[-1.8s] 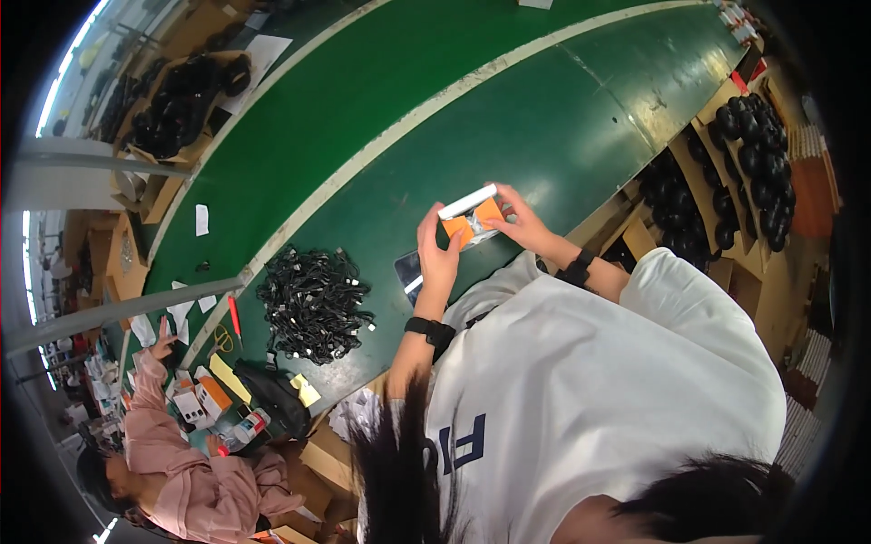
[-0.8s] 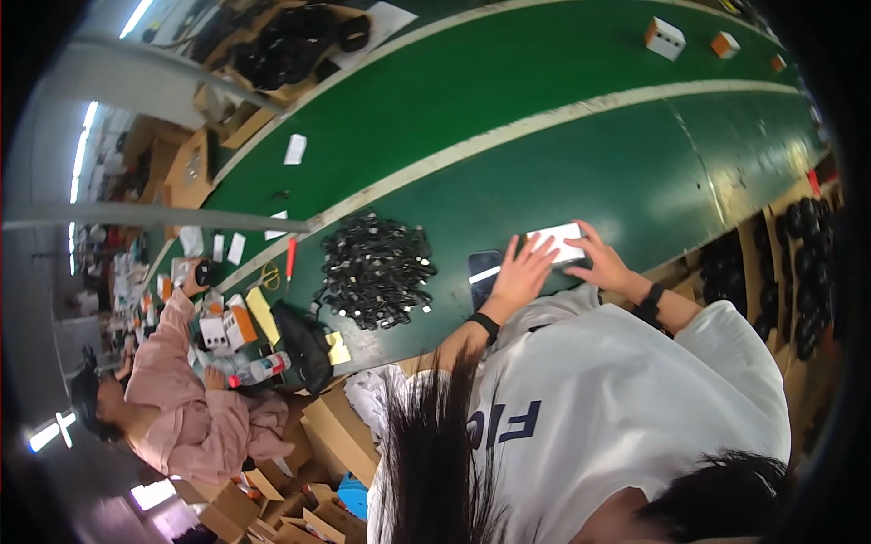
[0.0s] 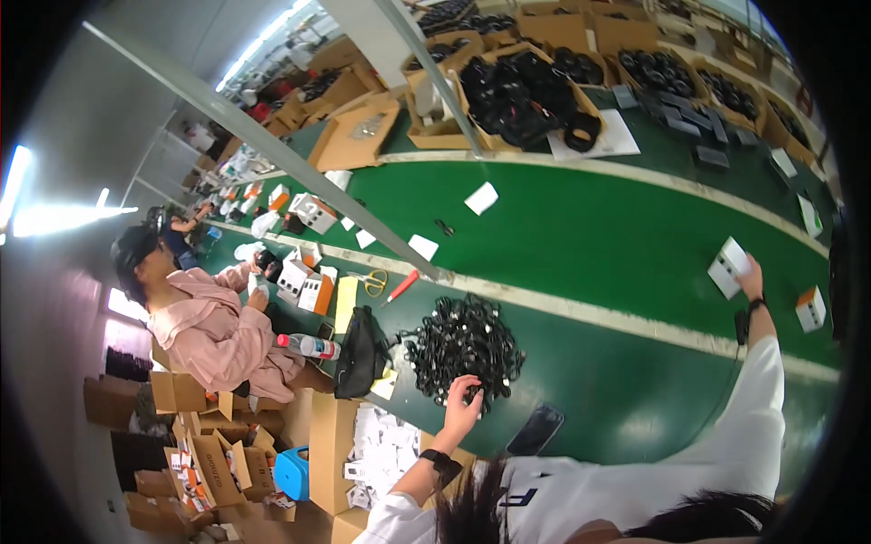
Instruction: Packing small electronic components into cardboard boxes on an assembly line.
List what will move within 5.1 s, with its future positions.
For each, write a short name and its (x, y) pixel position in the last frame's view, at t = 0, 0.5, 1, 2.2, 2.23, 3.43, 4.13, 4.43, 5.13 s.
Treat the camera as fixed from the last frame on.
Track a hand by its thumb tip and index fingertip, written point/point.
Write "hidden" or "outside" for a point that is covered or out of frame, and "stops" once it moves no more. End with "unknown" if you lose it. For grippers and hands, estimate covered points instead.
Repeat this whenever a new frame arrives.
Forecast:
white and orange product box: (728, 268) (712, 229) stops
white paper leaflet: (482, 199) (482, 199) (482, 199) (482, 199) (482, 199) (548, 199) (559, 206) (569, 200) (581, 209)
white paper leaflet: (423, 248) (423, 248) (423, 248) (456, 260) (459, 259) (550, 221) (560, 227) (566, 224) (578, 230)
left hand: (482, 393)/(479, 385) (460, 234)/(438, 230) (442, 240)/(435, 237) (447, 253)/(429, 259) (448, 254)/(430, 260) (542, 217)/(525, 204) (553, 223)/(527, 207) (559, 227)/(538, 211) (576, 231)/(562, 207)
right hand: (738, 281)/(746, 252) (728, 340)/(734, 316) (701, 370)/(702, 347) (670, 393)/(672, 374) (669, 394)/(671, 374) (655, 396)/(659, 380) (644, 396)/(648, 379) (650, 398)/(654, 381) (650, 405)/(656, 384)

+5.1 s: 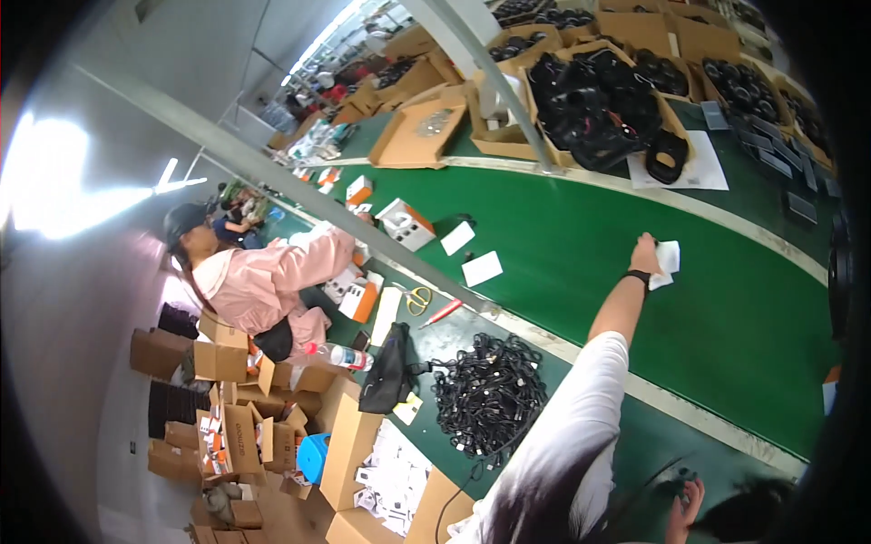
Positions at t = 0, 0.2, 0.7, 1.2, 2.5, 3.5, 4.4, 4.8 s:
white paper leaflet: (667, 256) (675, 254) (483, 417) hidden hidden hidden hidden hidden
white paper leaflet: (660, 279) (666, 277) (461, 443) hidden hidden hidden hidden hidden
white paper leaflet: (482, 268) (482, 268) (482, 268) (482, 268) (526, 280) (512, 269) (538, 295) (530, 255)
white paper leaflet: (457, 238) (457, 238) (457, 238) (457, 238) (457, 238) (517, 250) (545, 276) (545, 237)
bundled black cable: (676, 483) (668, 487) (643, 497) (611, 507) (658, 439) (654, 448) (640, 453) (640, 449)
bundled black cable: (465, 219) (465, 219) (465, 219) (465, 219) (465, 219) (465, 219) (465, 219) (524, 230)
left hand: (660, 272)/(649, 240) (669, 273)/(657, 248) (465, 443)/(461, 406) (395, 460)/(396, 464) (536, 300)/(518, 274) (522, 265)/(497, 250) (548, 288)/(537, 276) (539, 258)/(534, 229)
right hand: (675, 498)/(691, 477) (682, 487)/(693, 470) (678, 483)/(684, 466) (610, 511)/(608, 495) (641, 441)/(652, 449) (639, 449)/(646, 456) (625, 454)/(634, 462) (626, 449)/(634, 456)

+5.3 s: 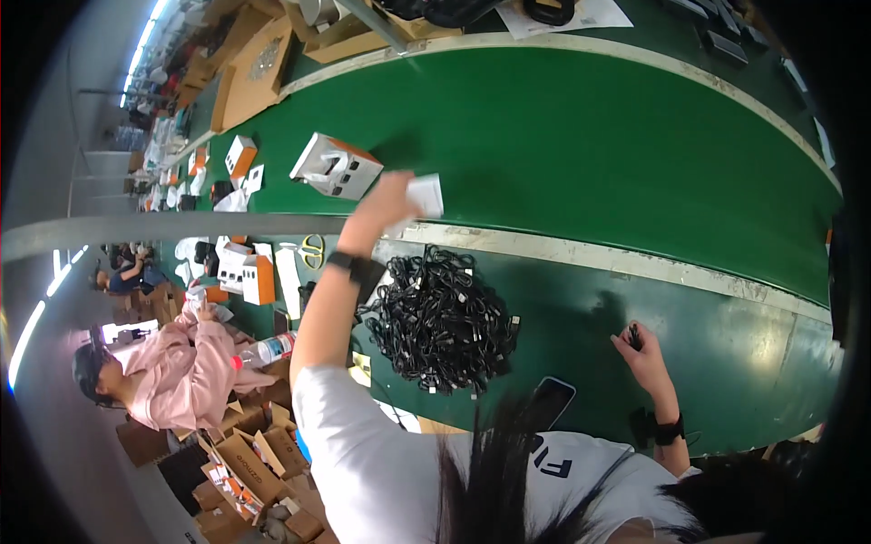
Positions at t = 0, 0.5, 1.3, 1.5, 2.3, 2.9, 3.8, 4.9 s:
white and orange product box: (336, 167) (336, 167) (336, 167) (362, 164) (579, 336) (612, 374) (617, 345) (613, 338)
white paper leaflet: (423, 203) (380, 325) hidden hidden hidden hidden hidden hidden
white paper leaflet: (426, 192) (383, 319) hidden hidden hidden hidden hidden hidden
bundled black cable: (634, 336) (616, 364) (604, 372) (620, 375) (598, 377) (624, 342) hidden (614, 330)
left hand: (419, 213)/(412, 181) (386, 322)/(374, 319) (381, 256)/(377, 253) (369, 175)/(349, 177) (542, 305)/(544, 299) (589, 346)/(597, 331) (596, 329)/(590, 308) (601, 341)/(601, 317)
right hand: (615, 339)/(629, 346) (597, 368)/(613, 372) (601, 384)/(607, 369) (612, 388)/(618, 376) (592, 381)/(596, 374) (628, 348)/(634, 330) (617, 327)/(611, 312) (628, 346)/(616, 326)

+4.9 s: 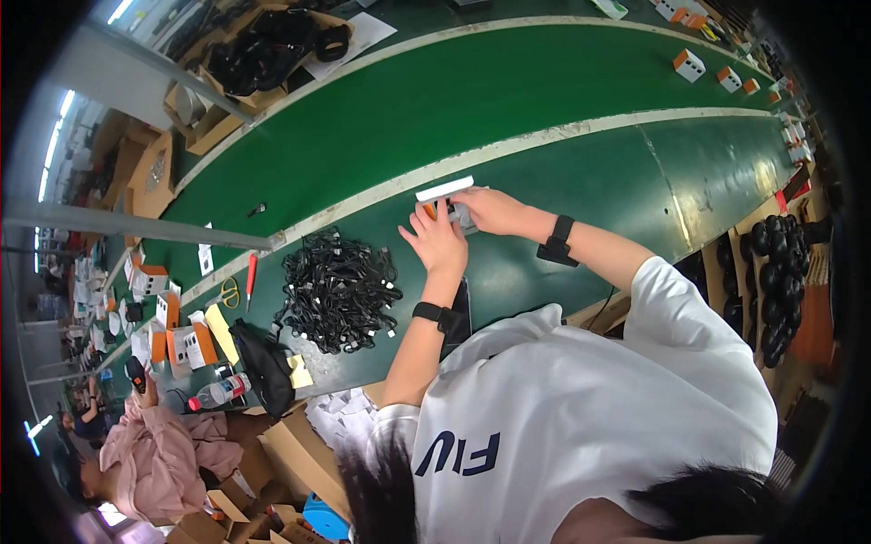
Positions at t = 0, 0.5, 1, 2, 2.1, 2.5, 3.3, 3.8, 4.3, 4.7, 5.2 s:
white and orange product box: (446, 204) (451, 210) (450, 215) (451, 210) (452, 218) (473, 165) (556, 68) stops
printed white leaflet: (205, 234) (205, 234) (205, 234) (205, 234) (205, 234) (205, 234) (205, 234) (205, 234) (242, 171) (227, 143) (297, 419)
printed white leaflet: (205, 258) (205, 258) (205, 258) (205, 258) (205, 258) (205, 258) (205, 258) (236, 218) (249, 213) (238, 187) (312, 444)
bundled black cable: (257, 209) (257, 209) (257, 209) (257, 209) (257, 209) (257, 209) (297, 172) (222, 220) (231, 210) (217, 187) (280, 422)
left hand: (452, 224)/(439, 206) (442, 225)/(431, 209) (443, 226)/(425, 201) (452, 238)/(456, 217) (453, 244)/(450, 224) (434, 223)/(426, 199) (304, 195)/(299, 191) (239, 226)/(226, 249) (245, 223)/(235, 242) (226, 208)/(222, 218) (303, 429)/(300, 436)
right hand: (473, 211)/(452, 203) (485, 203)/(485, 186) (472, 212)/(466, 192) (479, 224)/(469, 210) (477, 233)/(466, 216) (495, 164)/(481, 135) (557, 95)/(555, 74) (537, 129)/(530, 110) (530, 144)/(519, 125) (537, 154)/(524, 135) (525, 173)/(514, 158)

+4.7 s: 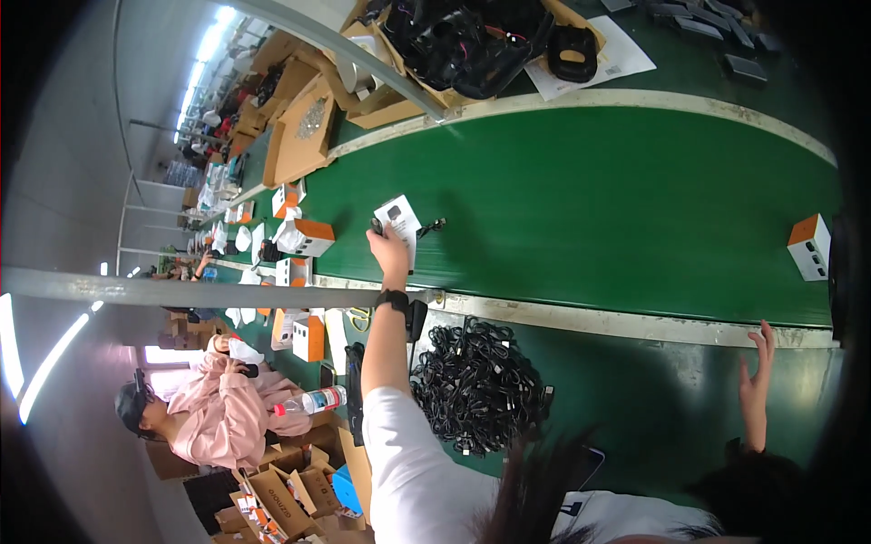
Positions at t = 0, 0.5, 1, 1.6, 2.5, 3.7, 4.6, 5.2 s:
white and orange product box: (308, 238) (308, 238) (308, 238) (308, 238) (308, 238) (343, 227) (661, 479) (650, 492)
printed white leaflet: (397, 216) (376, 476) hidden hidden hidden hidden hidden hidden
printed white leaflet: (406, 248) (377, 483) hidden hidden hidden hidden hidden hidden
bundled black cable: (377, 227) (358, 463) (403, 402) (691, 397) (656, 436) (678, 398) (697, 445) (689, 438)
bundled black cable: (431, 227) (431, 227) (431, 227) (467, 227) (503, 393) (339, 215) (666, 509) (662, 509)
left hand: (387, 222)/(381, 230) (376, 463)/(370, 463) (415, 397)/(413, 397) (466, 234)/(457, 234) (538, 376)/(522, 379) (353, 219)/(347, 225) (670, 486)/(671, 483) (664, 461)/(671, 444)
right hand: (747, 361)/(752, 335) (726, 403)/(730, 385) (700, 436)/(702, 422) (693, 437)/(698, 420) (640, 446)/(638, 444) (676, 414)/(681, 397) (688, 452)/(688, 441) (685, 466)/(692, 444)

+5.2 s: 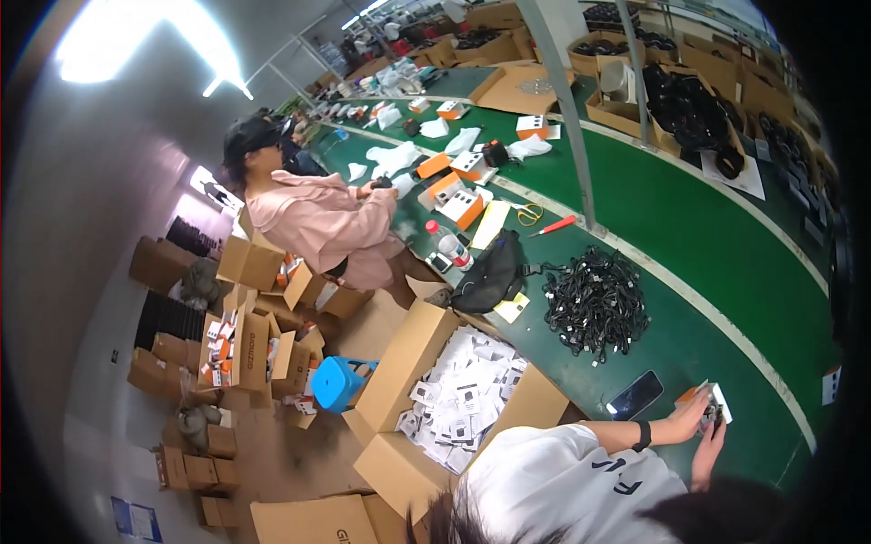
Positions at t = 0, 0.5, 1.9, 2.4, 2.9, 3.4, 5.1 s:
white and orange product box: (704, 405) (706, 401) (708, 399) (715, 389) (715, 392) (712, 390) (710, 397)
bundled black cable: (712, 412) hidden (702, 393) (693, 381) hidden hidden hidden
left hand: (696, 417)/(708, 397) (691, 427)/(699, 419) (677, 434)/(688, 422) (686, 423)/(699, 409) (682, 410)/(696, 393) (681, 412)/(696, 399) (695, 399)/(701, 372)
right hand: (712, 422)/(717, 411) (711, 415)/(717, 398) (710, 407)/(711, 400) (703, 402)/(706, 394) (710, 417)/(718, 395) (706, 420)/(717, 397) (707, 411)/(717, 394)

